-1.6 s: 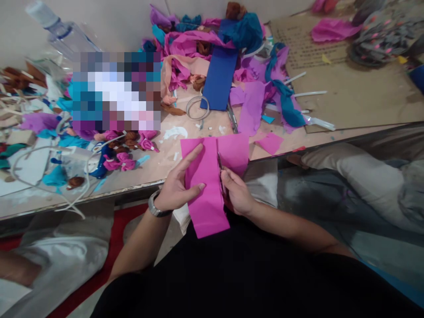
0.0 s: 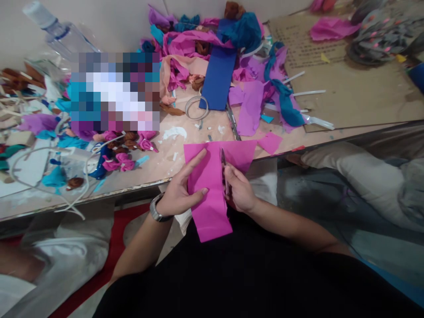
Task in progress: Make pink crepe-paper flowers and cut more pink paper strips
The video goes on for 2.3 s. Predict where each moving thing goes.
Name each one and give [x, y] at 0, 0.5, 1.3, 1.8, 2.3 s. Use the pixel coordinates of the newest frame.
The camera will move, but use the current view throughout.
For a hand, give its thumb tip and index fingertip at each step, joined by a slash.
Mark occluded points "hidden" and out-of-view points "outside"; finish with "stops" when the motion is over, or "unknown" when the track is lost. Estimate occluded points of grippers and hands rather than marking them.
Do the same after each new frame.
pink crepe paper sheet: [213, 182] [210, 178] [198, 112] [203, 134] [200, 134]
metal scissors: [225, 173] [223, 168] [197, 61] [197, 86] [196, 85]
left hand: [210, 193]/[204, 151] [208, 189]/[200, 147] [184, 67]/[166, 30] [188, 94]/[178, 68] [184, 91]/[175, 72]
right hand: [224, 165]/[217, 170] [222, 156]/[215, 163] [187, 28]/[179, 49] [195, 71]/[190, 81] [189, 74]/[188, 85]

